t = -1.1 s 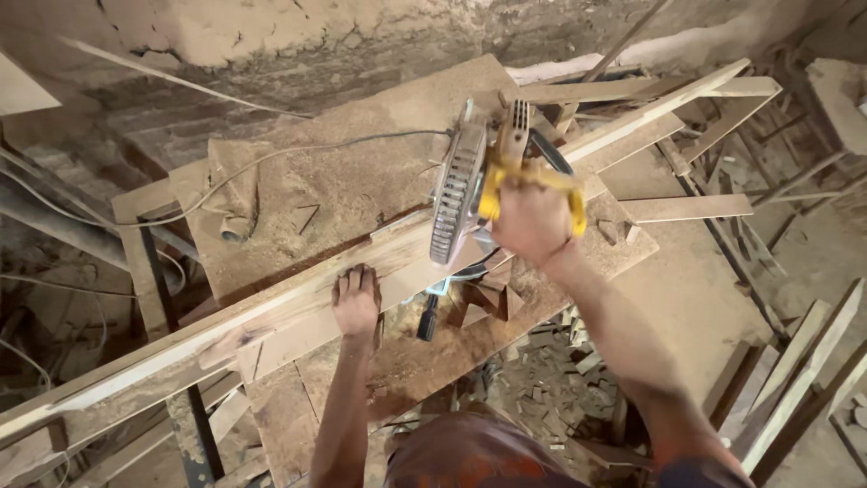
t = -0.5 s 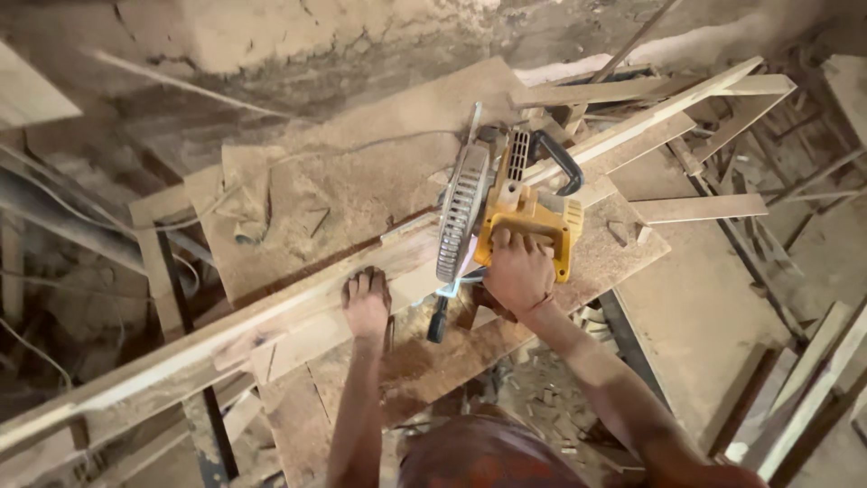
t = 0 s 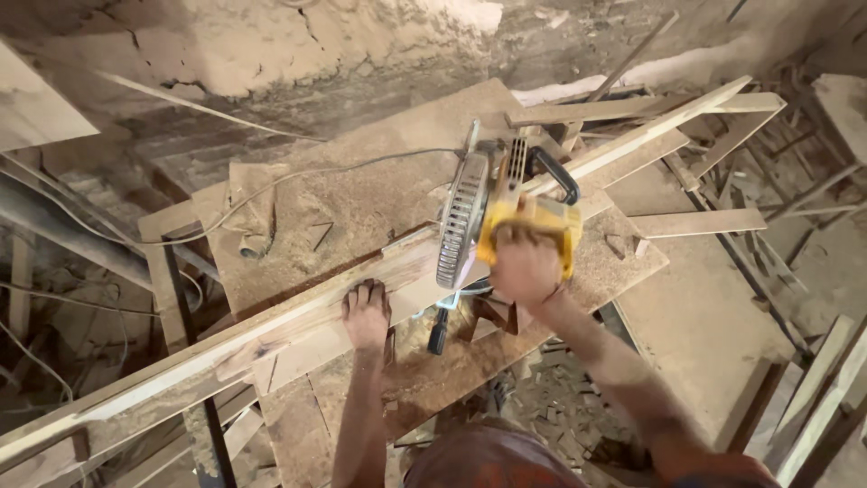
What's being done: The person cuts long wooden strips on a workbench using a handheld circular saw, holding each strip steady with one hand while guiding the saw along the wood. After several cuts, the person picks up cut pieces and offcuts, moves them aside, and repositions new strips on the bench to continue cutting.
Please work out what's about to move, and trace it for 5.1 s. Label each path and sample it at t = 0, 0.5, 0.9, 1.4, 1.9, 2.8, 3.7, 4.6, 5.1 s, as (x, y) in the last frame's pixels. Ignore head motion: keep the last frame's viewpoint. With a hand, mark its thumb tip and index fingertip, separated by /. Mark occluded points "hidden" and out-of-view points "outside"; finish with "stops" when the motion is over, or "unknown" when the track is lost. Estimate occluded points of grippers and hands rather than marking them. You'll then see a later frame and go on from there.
yellow miter saw: (504, 217) (518, 156) (517, 157) (515, 157) (514, 160) (506, 176) (500, 229) (520, 151) (519, 150)
short wooden strip: (347, 313) (364, 317) (367, 325) (351, 315) (355, 313) (358, 310) (358, 315) (377, 323) (367, 300)
left hand: (386, 290)/(380, 278) (420, 312)/(402, 278) (421, 301)/(408, 280) (373, 287)/(365, 282) (379, 312)/(374, 297) (389, 294)/(383, 280) (386, 296)/(382, 281) (417, 317)/(408, 285) (384, 302)/(369, 285)
right hand: (505, 254)/(504, 238) (528, 128)/(541, 105) (530, 129)/(540, 104) (533, 130)/(544, 109) (532, 132)/(545, 112) (517, 168)/(533, 152) (499, 280)/(498, 257) (538, 118)/(543, 96) (538, 115)/(545, 95)

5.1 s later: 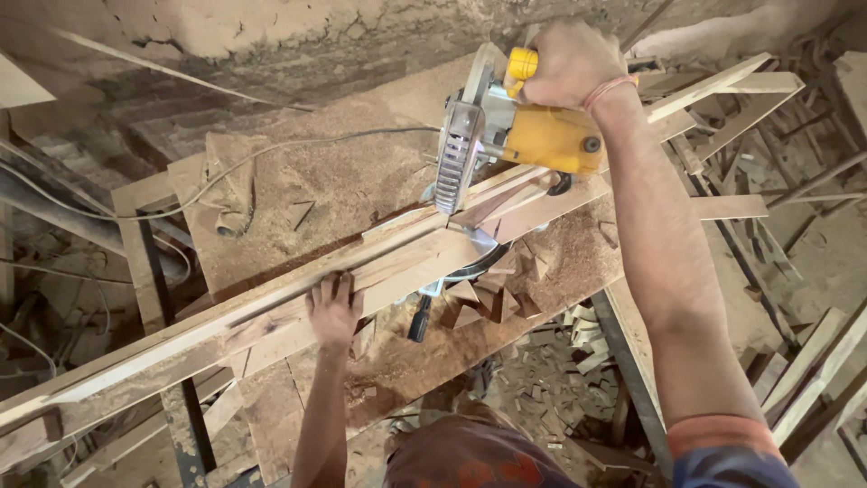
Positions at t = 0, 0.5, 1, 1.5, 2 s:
yellow miter saw: (507, 133) (505, 141) (487, 191) (487, 210) (489, 202)
left hand: (363, 287)/(348, 269) (374, 273)/(363, 260) stops
right hand: (528, 95)/(538, 71) (523, 111)/(534, 87) (503, 213)/(500, 184) (485, 258)/(487, 245) (486, 240)/(492, 214)

